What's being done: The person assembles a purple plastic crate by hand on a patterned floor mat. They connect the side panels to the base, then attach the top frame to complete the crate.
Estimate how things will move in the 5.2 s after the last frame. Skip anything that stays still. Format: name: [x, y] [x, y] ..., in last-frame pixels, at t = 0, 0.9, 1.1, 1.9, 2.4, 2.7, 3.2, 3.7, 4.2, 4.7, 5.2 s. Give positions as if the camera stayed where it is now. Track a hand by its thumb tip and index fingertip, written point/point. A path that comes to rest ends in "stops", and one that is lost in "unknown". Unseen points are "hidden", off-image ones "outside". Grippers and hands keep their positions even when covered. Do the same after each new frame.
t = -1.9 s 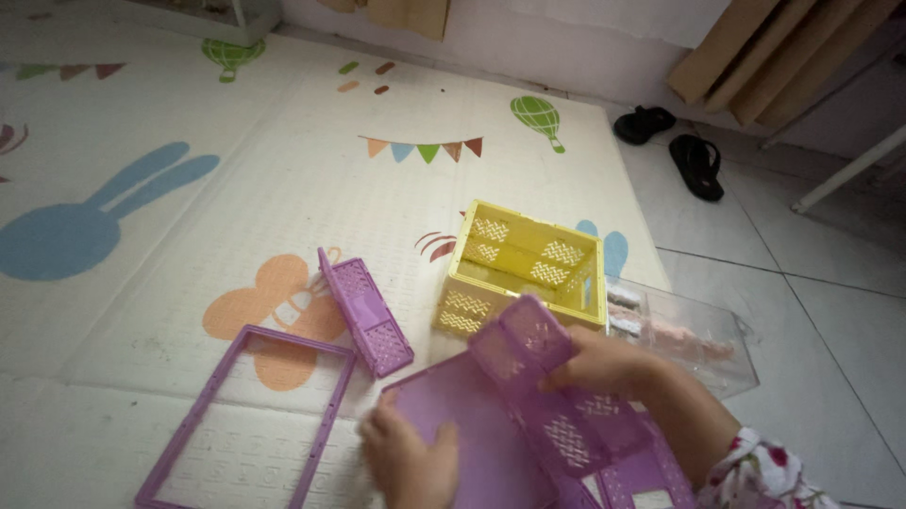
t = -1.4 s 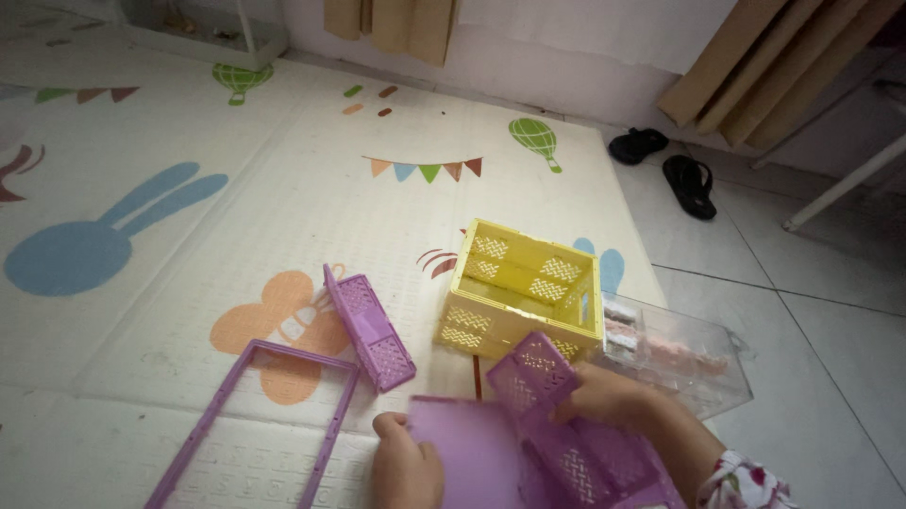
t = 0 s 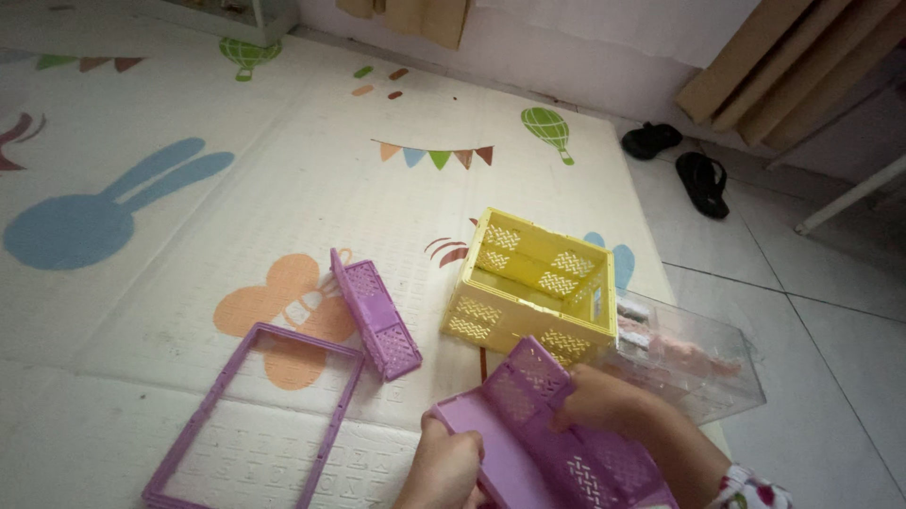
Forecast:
purple hinged lattice side panel: [569, 431] [562, 435] [560, 435] [559, 437] [563, 439] [560, 435] [561, 438] [548, 453] [524, 458] [525, 455] [488, 457]
purple crate base: [503, 460] [510, 462] [511, 462] [512, 464] [514, 463] [513, 462] [516, 464] [504, 474] [442, 472] [476, 498] outside
left hand: [482, 442]/[486, 399] [485, 441]/[467, 408] [489, 443]/[477, 402] [494, 437]/[492, 401] [490, 443]/[478, 411] [492, 442]/[490, 404] [494, 438]/[488, 412] [492, 443]/[496, 404] [472, 480]/[478, 466] [456, 411]/[441, 400] [418, 442]/[399, 452]
right hand: [557, 427]/[554, 411] [562, 428]/[550, 423] [564, 425]/[549, 419] [561, 439]/[541, 417] [564, 424]/[560, 408] [565, 424]/[553, 416] [569, 423]/[557, 411] [528, 459]/[510, 424] [462, 484]/[495, 413] [589, 450]/[598, 430] [550, 425]/[570, 408]

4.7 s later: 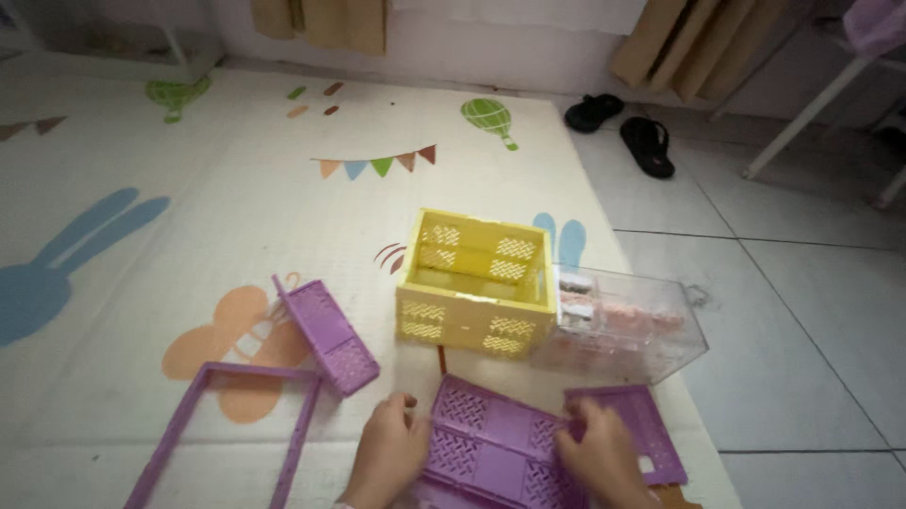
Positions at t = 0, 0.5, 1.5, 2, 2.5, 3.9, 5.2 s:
purple hinged lattice side panel: [503, 445] [464, 455] [473, 438] [444, 434] [447, 432] [459, 423] [457, 431]
purple crate base: [453, 498] [480, 503] [481, 497] [453, 496] [449, 494] [431, 466] [437, 484]
left hand: [424, 416]/[409, 407] [394, 452]/[377, 465] [409, 411]/[390, 398] [381, 419]/[363, 400] [370, 411]/[366, 391] [428, 454]/[389, 380] [414, 410]/[408, 392]
right hand: [563, 429]/[571, 408] [518, 412]/[538, 392] [536, 391]/[540, 378] [515, 412]/[519, 386] [533, 418]/[548, 397] [529, 385]/[533, 377] [510, 412]/[508, 388]

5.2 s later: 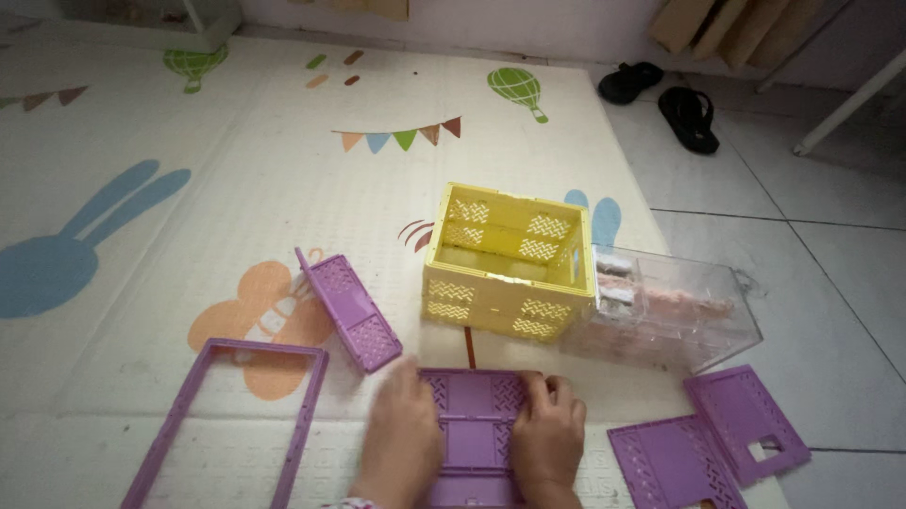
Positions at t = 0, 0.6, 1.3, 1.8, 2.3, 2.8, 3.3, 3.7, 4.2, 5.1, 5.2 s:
purple hinged lattice side panel: [471, 418] [474, 416] [459, 412] [469, 445] [493, 400] [484, 403] [486, 396] [480, 402] [491, 400] [515, 369] [508, 370]
purple crate base: [471, 489] [471, 489] [471, 489] [471, 489] [471, 489] [471, 489] [471, 489] [471, 489] [437, 427] [491, 435] [489, 440]
purple hinged lattice side panel: [350, 310] [350, 310] [350, 310] [350, 310] [350, 310] [317, 327] [371, 358] [352, 376] [343, 408] stops
left hand: [426, 396]/[420, 377] [460, 417]/[460, 395] [437, 423]/[412, 386] [439, 444]/[430, 386] [299, 381]/[298, 373] [339, 367]/[313, 362] [322, 368]/[309, 353] [369, 404]/[368, 383] [478, 460]/[469, 436] [495, 466]/[494, 415] [506, 473]/[504, 396]
right hand: [528, 400]/[526, 375] [511, 397]/[511, 380] [484, 398]/[487, 367] [472, 438]/[513, 380] [473, 433]/[487, 366] [476, 424]/[476, 380] [513, 422]/[497, 370] [523, 412]/[519, 394] [522, 419]/[519, 404] [537, 370]/[535, 330] [534, 372]/[534, 329]

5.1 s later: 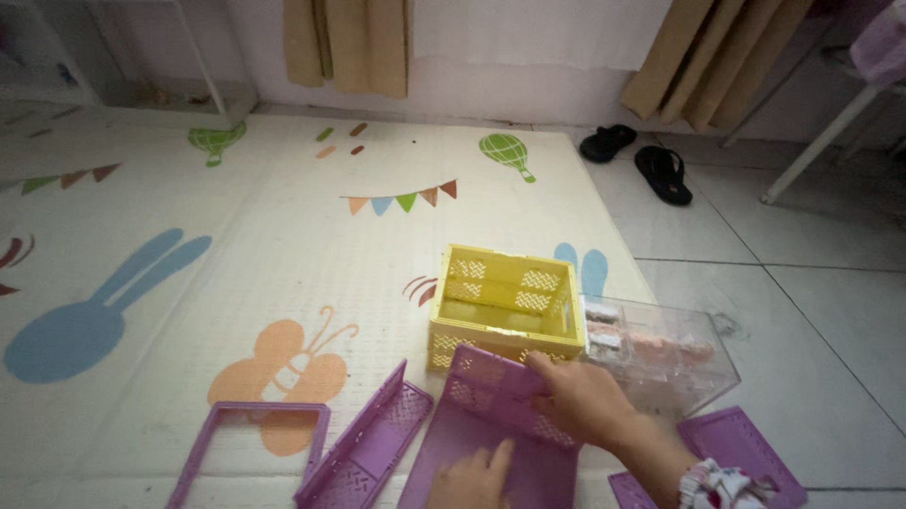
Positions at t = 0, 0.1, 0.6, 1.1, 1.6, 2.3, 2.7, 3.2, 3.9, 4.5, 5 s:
purple hinged lattice side panel: [512, 393] [508, 395] [491, 384] [482, 392] stops
purple hinged lattice side panel: [365, 445] [365, 445] [365, 445] [365, 445] [343, 399] [496, 373] [510, 382] [499, 406] [506, 431] [496, 361] [502, 442]
left hand: [502, 505]/[499, 453] outside/[507, 432] [534, 494]/[496, 414] [470, 502]/[460, 462] [311, 413]/[299, 404] [462, 424]/[470, 407] [477, 426]/[488, 420] [460, 399]/[463, 384] [420, 450]/[428, 446] [480, 480]/[479, 447] [456, 461]/[462, 445]
right hand: [535, 402]/[532, 364] [533, 404]/[531, 363] [512, 387]/[499, 344] [505, 419]/[490, 374] [424, 405]/[435, 392] [510, 394]/[487, 366] [522, 403]/[492, 372] [542, 425]/[521, 412] [548, 403]/[539, 402] [500, 382]/[469, 372] [548, 443]/[529, 430]

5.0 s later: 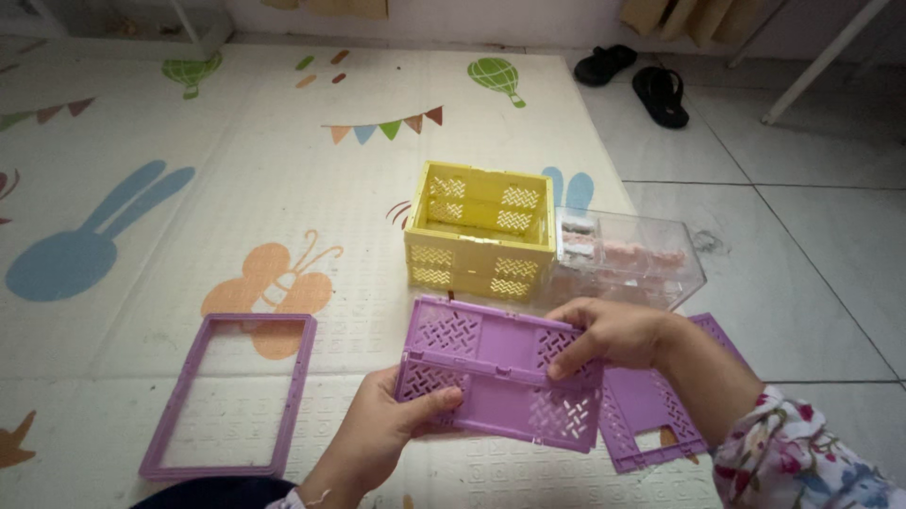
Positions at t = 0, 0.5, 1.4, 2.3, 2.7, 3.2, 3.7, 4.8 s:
purple hinged lattice side panel: [500, 372] [514, 397] [503, 334] [492, 379] [486, 377] [486, 381] [487, 380] [481, 384]
left hand: [453, 392]/[459, 378] [438, 413]/[450, 393] [446, 398]/[448, 390] [427, 415]/[418, 399] [430, 420]/[414, 413] [425, 419]/[407, 408] [425, 418]/[407, 412] [425, 432]/[429, 421]
right hand: [549, 373]/[529, 362] [567, 385]/[558, 383] [575, 263]/[511, 304] [558, 411]/[557, 409] [551, 395]/[565, 389] [553, 403]/[565, 391] [552, 393]/[566, 387] [521, 429]/[521, 427]

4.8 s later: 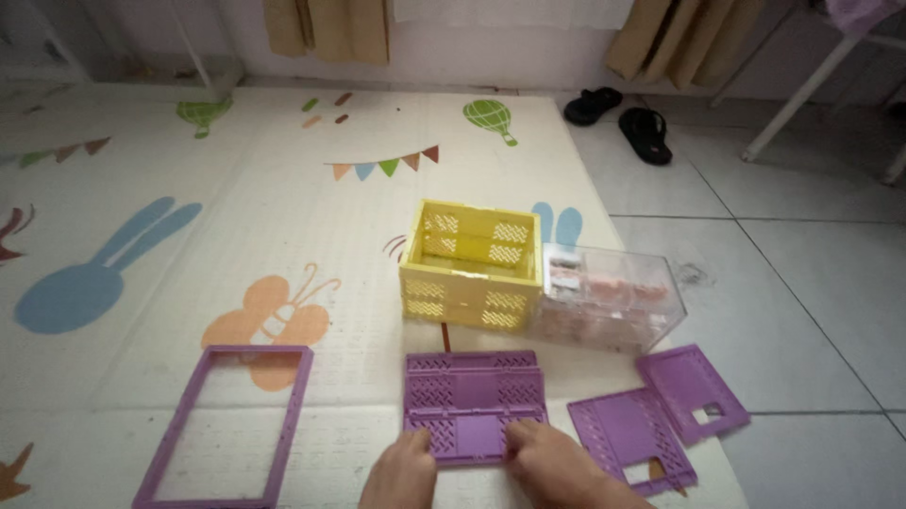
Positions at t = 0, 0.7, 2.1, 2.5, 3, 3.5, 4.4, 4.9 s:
purple hinged lattice side panel: [476, 414] [474, 377] [471, 388] [480, 399] [473, 415] [481, 415] [480, 425] [487, 420]
left hand: [420, 463]/[423, 452] [462, 441]/[458, 426] [471, 433]/[444, 356] [471, 440]/[426, 340] [436, 436]/[423, 395] [428, 453]/[415, 354] [427, 441]/[418, 399] [424, 426]/[429, 413]
right hand: [514, 460]/[514, 458] [522, 439]/[516, 433] [519, 394]/[535, 346] [515, 394]/[524, 367] [533, 412]/[519, 392] [518, 408]/[518, 400] [489, 448]/[480, 429] [466, 425]/[467, 411]

